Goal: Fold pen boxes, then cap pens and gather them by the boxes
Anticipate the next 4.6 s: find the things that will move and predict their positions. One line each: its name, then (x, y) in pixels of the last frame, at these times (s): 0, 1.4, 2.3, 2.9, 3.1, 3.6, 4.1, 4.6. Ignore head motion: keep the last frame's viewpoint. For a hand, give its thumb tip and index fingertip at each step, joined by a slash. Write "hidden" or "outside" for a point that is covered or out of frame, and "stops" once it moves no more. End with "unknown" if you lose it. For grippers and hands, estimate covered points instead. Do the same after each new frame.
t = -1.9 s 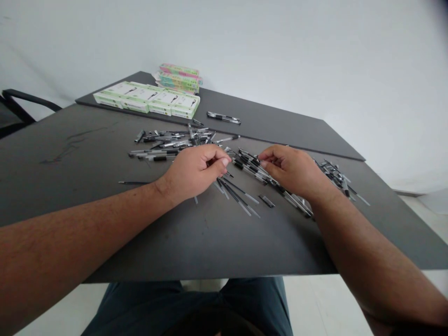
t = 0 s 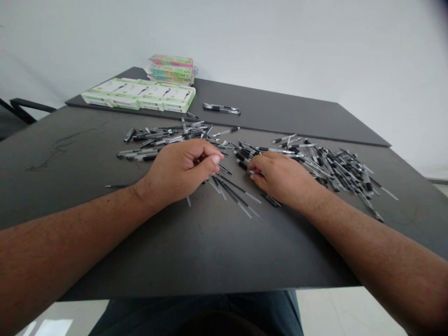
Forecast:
clear pen barrel with black grip: (253, 173) (248, 182) (260, 165) (263, 163) (261, 166) (258, 159) (256, 160) (244, 171)
thin black ink refill: hidden (231, 183) (237, 171) (236, 170) (235, 170) (211, 137) (214, 141) hidden
left hand: (218, 158)/(219, 162) (217, 158)/(219, 162) (206, 161)/(218, 142) (232, 172)/(234, 168) (231, 163)/(230, 166) (209, 124)/(205, 133) (215, 130)/(209, 138) (232, 173)/(236, 167)
right hand: (255, 174)/(248, 170) (250, 194)/(243, 187) (259, 178)/(246, 164) (257, 182)/(248, 164) (256, 182)/(245, 165) (257, 163)/(249, 164) (254, 166)/(247, 167) (248, 176)/(235, 175)

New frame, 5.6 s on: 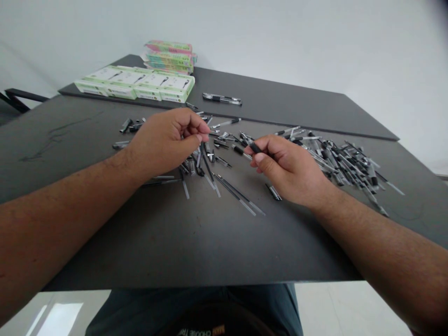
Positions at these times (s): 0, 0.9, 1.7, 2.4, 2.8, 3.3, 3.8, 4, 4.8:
left hand: (205, 140)/(207, 136) (208, 157)/(212, 154) (208, 155)/(206, 156) (206, 158)/(203, 160) (207, 159)/(211, 158) (206, 158)/(207, 161) (207, 156)/(205, 159) (206, 149)/(207, 152) (226, 144)/(222, 144)

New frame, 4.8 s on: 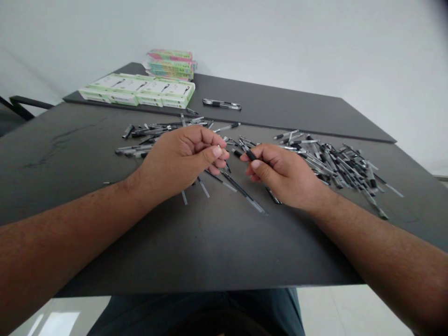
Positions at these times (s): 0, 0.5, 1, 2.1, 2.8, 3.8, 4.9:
clear pen barrel with black grip: (251, 155) (248, 160) (246, 164) (242, 166) (240, 168) stops
silver cone pen tip: (223, 147) (222, 148) (227, 153) (231, 162) (231, 164) (229, 167) (230, 169)
left hand: (227, 150)/(223, 150) (229, 148)/(219, 149) (232, 154)/(224, 153) (227, 164)/(227, 161) (231, 167)/(228, 165) (231, 170)/(229, 169) (228, 171)/(229, 170)
right hand: (251, 164)/(244, 168) (250, 167)/(240, 170) (250, 169)/(237, 170) (246, 172)/(232, 167) (247, 173)/(234, 170) (243, 177)/(241, 178) (240, 178)/(243, 180)

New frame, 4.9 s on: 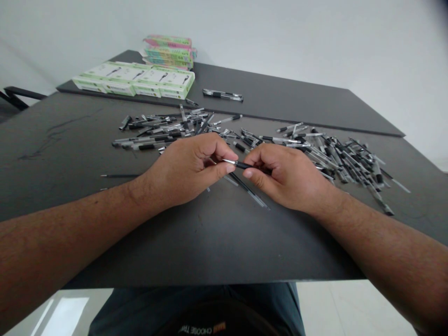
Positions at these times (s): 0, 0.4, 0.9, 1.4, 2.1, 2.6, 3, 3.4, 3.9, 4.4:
clear pen barrel with black grip: (242, 165) (242, 165) (241, 166) (240, 162) (238, 158) (238, 159) (239, 160) (238, 159) (250, 141) (253, 137)
silver cone pen tip: (231, 162) (231, 162) (233, 164) (231, 159) (228, 155) (228, 155) (228, 156) (227, 156) (237, 132) (241, 127)
left hand: (229, 165)/(230, 164) (229, 166)/(230, 163) (227, 163)/(228, 167) (225, 160)/(225, 162) (223, 155)/(221, 156) (223, 155)/(220, 159) (220, 155)/(221, 159) (220, 153)/(220, 158) (202, 127)/(207, 123) (188, 117)/(193, 111)
right hand: (242, 172)/(244, 174) (244, 171)/(244, 173) (241, 172)/(245, 177) (244, 172)/(247, 172) (248, 168)/(247, 170) (247, 168)/(248, 170) (245, 168)/(248, 173) (246, 167)/(247, 171) (254, 149)/(258, 155) (257, 146)/(260, 152)

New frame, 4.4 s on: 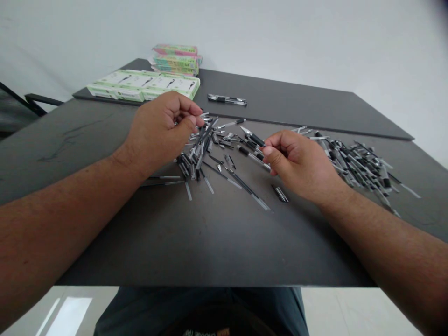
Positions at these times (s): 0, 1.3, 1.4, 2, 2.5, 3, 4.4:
clear pen barrel with black grip: (257, 140) (256, 143) (256, 143) (262, 143) (261, 145) (264, 145) (282, 142)
silver cone pen tip: (245, 131) (244, 133) (244, 134) (252, 132) (251, 134) (256, 133) (286, 121)
clear pen cap with black clip: hidden (187, 167) (186, 167) hidden hidden (214, 149) (250, 157)
left hand: (193, 121)/(198, 115) (184, 171)/(191, 175) (186, 171)/(192, 175) (202, 147)/(213, 150) (218, 159)/(222, 162) (227, 152)/(230, 154) (242, 172)/(244, 153)
right hand: (261, 149)/(264, 155) (259, 153)/(261, 156) (260, 153)/(261, 155) (262, 156)/(264, 151) (260, 158)/(257, 151) (259, 158)/(255, 153) (247, 166)/(251, 151)

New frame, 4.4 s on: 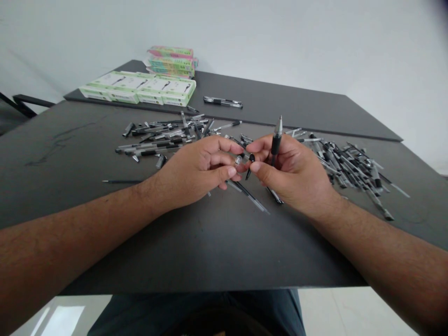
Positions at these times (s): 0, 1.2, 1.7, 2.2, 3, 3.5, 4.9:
clear pen barrel with black grip: (276, 145) (268, 156) (268, 161) (263, 166) (260, 163) (261, 164) (261, 170)
silver cone pen tip: (279, 125) (269, 139) (266, 148) (258, 155) (256, 149) (257, 150) (257, 157)
clear pen cap with black clip: (245, 160) (241, 166) (239, 166) (236, 164) (237, 158) (238, 163) (225, 176)
left hand: (238, 175)/(239, 156) (240, 178)/(235, 174) (238, 176)/(239, 165) unknown
right hand: (242, 169)/(246, 154) (237, 170)/(235, 160) (242, 168)/(238, 166) (240, 170)/(231, 164) (238, 175)/(239, 183) (239, 176)/(242, 186) (240, 184)/(242, 195)

